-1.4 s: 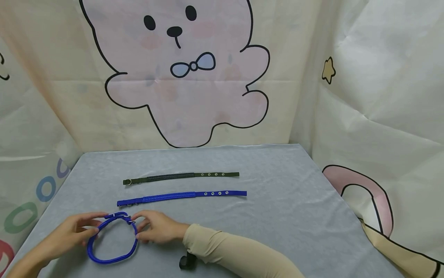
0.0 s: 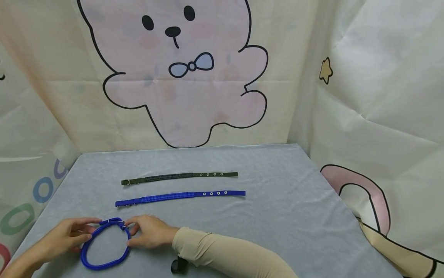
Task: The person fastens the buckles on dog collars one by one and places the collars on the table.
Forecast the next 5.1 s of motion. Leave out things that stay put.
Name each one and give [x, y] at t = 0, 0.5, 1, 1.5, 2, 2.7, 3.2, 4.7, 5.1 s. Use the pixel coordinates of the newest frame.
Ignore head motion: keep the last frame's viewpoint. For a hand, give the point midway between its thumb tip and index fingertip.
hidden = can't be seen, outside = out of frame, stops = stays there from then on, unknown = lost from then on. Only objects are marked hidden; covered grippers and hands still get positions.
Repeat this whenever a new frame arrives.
left hand: [97, 230] [99, 227] [96, 220] [96, 210] [101, 203] [120, 193] [124, 194] [125, 199] [124, 204]
right hand: [125, 236] [124, 236] [131, 228] [148, 216] [171, 208] [197, 196] [214, 187] [237, 190] [237, 194]

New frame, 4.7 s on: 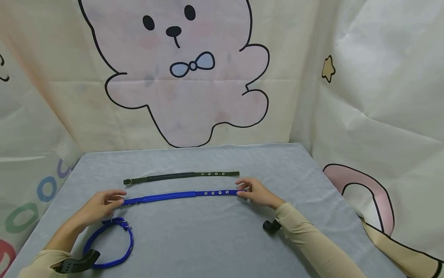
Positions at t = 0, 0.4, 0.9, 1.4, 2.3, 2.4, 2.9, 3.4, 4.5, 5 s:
blue dog collar: [182, 195] [183, 195] [183, 195] [184, 195] [188, 197] [189, 198] [195, 199] [198, 209] [196, 214] [195, 213]
left hand: [126, 198] [126, 203] [128, 203] [128, 200] [141, 180] [145, 180] [164, 175] [177, 182] [180, 177] [181, 177]
right hand: [239, 190] [239, 194] [239, 192] [241, 187] [236, 167] [234, 166] [227, 165] [221, 174] [216, 183] [215, 184]

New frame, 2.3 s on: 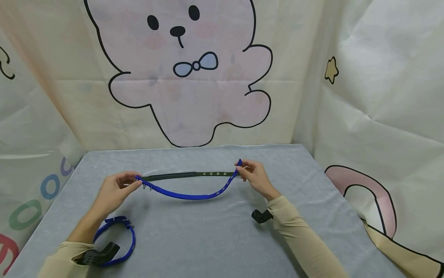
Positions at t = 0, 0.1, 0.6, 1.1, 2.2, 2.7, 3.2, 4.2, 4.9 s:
blue dog collar: [191, 197] [192, 197] [198, 199] [200, 208] [198, 213] [197, 213] [197, 213] [196, 205] [194, 205]
left hand: [144, 179] [147, 179] [167, 175] [180, 181] [183, 177] [184, 176] [188, 179] [199, 190] [200, 190]
right hand: [238, 167] [236, 166] [229, 165] [224, 174] [218, 183] [217, 184] [214, 188] [206, 194] [204, 194]

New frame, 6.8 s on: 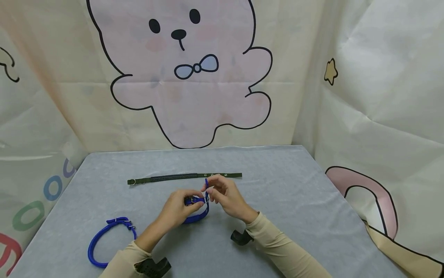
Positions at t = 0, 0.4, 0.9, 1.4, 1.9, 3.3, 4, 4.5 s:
left hand: [207, 202] [203, 194] [202, 194] [200, 192] [200, 192] [201, 193] [202, 195] [204, 196]
right hand: [208, 187] [215, 180] [210, 184] [208, 189] [207, 191] [205, 190] [201, 194] [202, 197]

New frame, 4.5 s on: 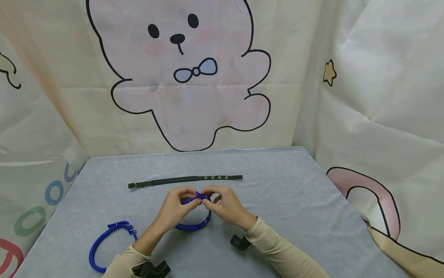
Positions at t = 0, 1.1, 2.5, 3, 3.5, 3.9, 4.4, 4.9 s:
right hand: [202, 199] [202, 198] [213, 182] [214, 181] [215, 180] [212, 183] [207, 188] [207, 189]

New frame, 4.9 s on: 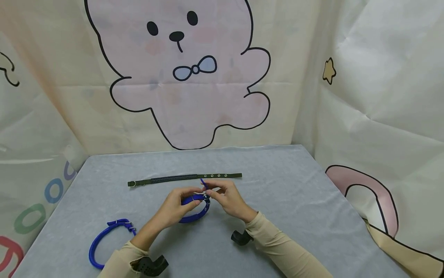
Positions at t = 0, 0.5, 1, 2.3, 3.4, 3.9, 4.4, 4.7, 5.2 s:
right hand: [206, 187] [206, 188] [204, 189] [206, 188] [205, 191] [206, 193] [204, 195] stops

